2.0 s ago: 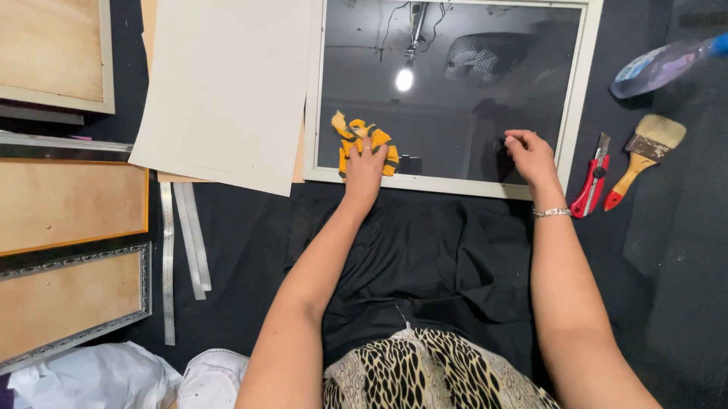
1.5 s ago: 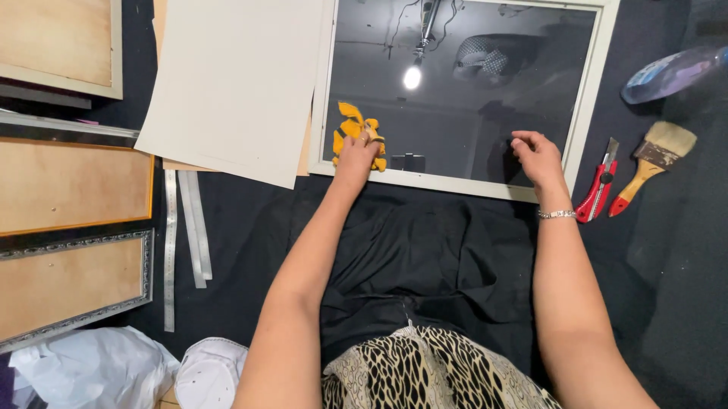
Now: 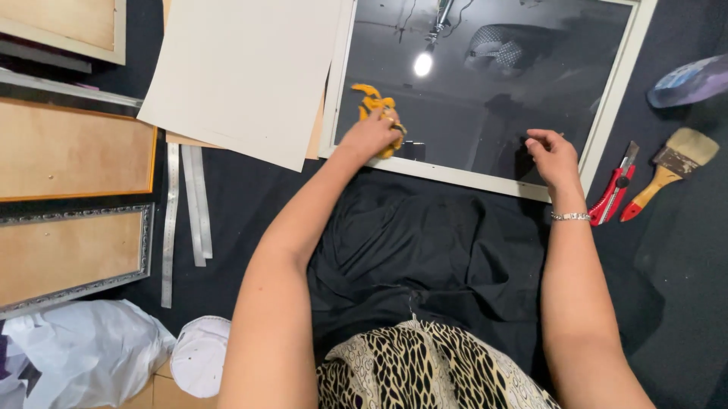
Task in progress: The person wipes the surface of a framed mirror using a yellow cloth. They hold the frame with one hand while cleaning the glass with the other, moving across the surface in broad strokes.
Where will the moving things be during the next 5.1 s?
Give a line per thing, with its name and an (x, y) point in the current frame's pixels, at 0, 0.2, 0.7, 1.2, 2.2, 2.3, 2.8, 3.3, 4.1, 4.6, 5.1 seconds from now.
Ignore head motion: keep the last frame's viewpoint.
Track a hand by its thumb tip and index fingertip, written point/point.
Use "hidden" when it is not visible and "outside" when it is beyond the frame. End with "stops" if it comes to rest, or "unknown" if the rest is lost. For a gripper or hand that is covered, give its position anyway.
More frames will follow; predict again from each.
yellow cloth with dark stripes: (381, 116) (414, 125) (433, 128) (400, 127) (502, 151) (509, 151) (495, 139) (539, 145) (516, 140) (526, 139) (558, 129)
white-framed mirror: (482, 82) (482, 82) (482, 82) (482, 82) (482, 82) (482, 82) (462, 79) (457, 75) (449, 68) (450, 66) (447, 72)
left hand: (390, 138)/(398, 137) (420, 147)/(423, 149) (445, 146)/(448, 150) (406, 144)/(412, 142) (512, 160)/(518, 160) (516, 164)/(523, 162) (496, 151)/(506, 147) (537, 158)/(550, 158) (509, 154)/(513, 153) (516, 147)/(523, 147) (567, 149)/(567, 151)
right hand: (528, 140)/(527, 132) (528, 140)/(528, 132) (527, 139)/(527, 130) (525, 138)/(526, 130) (559, 122)/(558, 112) (570, 121)/(569, 111) (609, 139)/(602, 147) (600, 148)/(591, 146) (575, 146)/(582, 139) (578, 147)/(594, 127) (578, 145)/(589, 125)

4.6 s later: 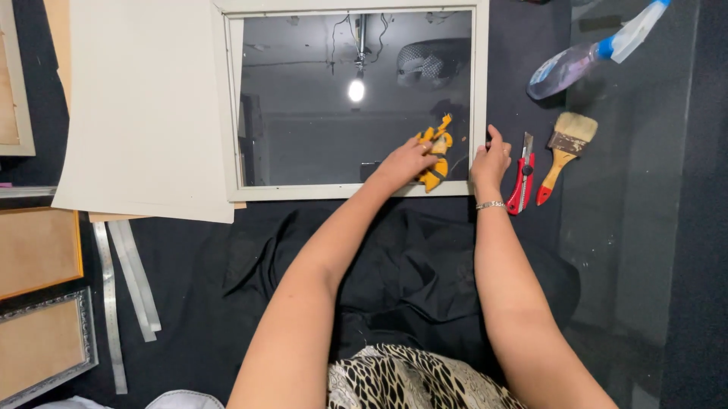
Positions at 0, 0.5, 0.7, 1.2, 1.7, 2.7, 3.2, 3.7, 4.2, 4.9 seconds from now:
yellow cloth with dark stripes: (435, 152) (459, 138) (443, 116) (450, 139) (442, 106) (455, 147) (457, 103) (460, 86) (464, 108) (465, 87)
white-framed mirror: (355, 100) (355, 105) (354, 106) (358, 109) (355, 108) (355, 116) (353, 118) stops
left hand: (428, 161)/(434, 160) (471, 154)/(472, 156) (437, 123)/(439, 123) (454, 157)/(457, 154) (453, 119)/(459, 110) (459, 172)/(466, 168) (462, 125)/(471, 115) (457, 102)/(466, 91) (462, 123)/(470, 114) (461, 97)/(471, 80)
right hand: (483, 150)/(491, 130) (485, 147)/(489, 128) (483, 149)/(488, 129) (470, 138)/(476, 117) (487, 143)/(493, 110) (484, 143)/(490, 121) (484, 145)/(489, 125) stops

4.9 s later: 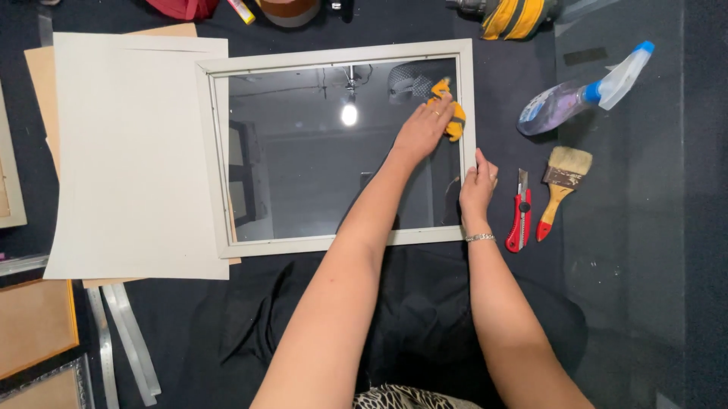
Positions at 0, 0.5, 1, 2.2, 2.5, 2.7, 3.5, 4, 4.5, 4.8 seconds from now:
yellow cloth with dark stripes: (448, 110) (444, 124) (438, 100) (427, 78) (379, 76) (418, 71) (374, 74) (229, 94) (381, 84) (446, 84)
left hand: (445, 121)/(453, 104) (442, 144)/(456, 131) (440, 128)/(450, 110) (424, 91)/(437, 70) (381, 97)/(382, 68) (432, 94)/(439, 70) (378, 95)/(386, 72) (233, 111)/(223, 89) (397, 100)/(394, 80) (462, 102)/(465, 86)
right hand: (473, 170)/(477, 150) (472, 171)/(478, 152) (475, 167)/(484, 145) (456, 166)/(465, 140) stops

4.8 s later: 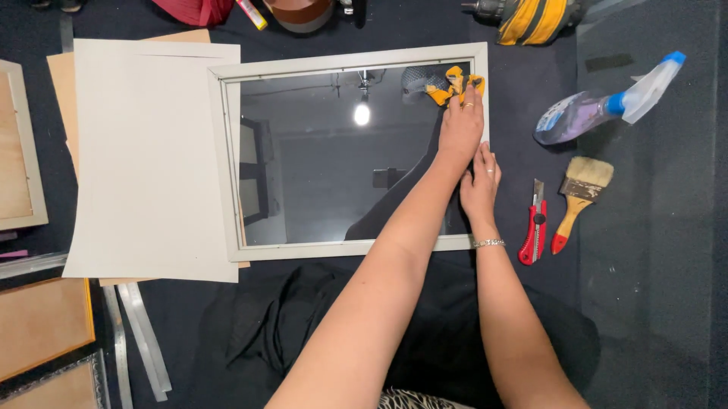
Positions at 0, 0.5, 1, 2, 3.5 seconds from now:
yellow cloth with dark stripes: (457, 87) (322, 103) (247, 132) (414, 117) (460, 130)
left hand: (473, 106)/(477, 90) (326, 121)/(329, 107) (264, 144)/(255, 128) (415, 139)/(424, 125) (473, 164)/(482, 137)
right hand: (466, 172)/(476, 144) (468, 169)/(477, 142) (467, 169)/(475, 141) (473, 169)/(477, 142) (509, 155)/(491, 139)

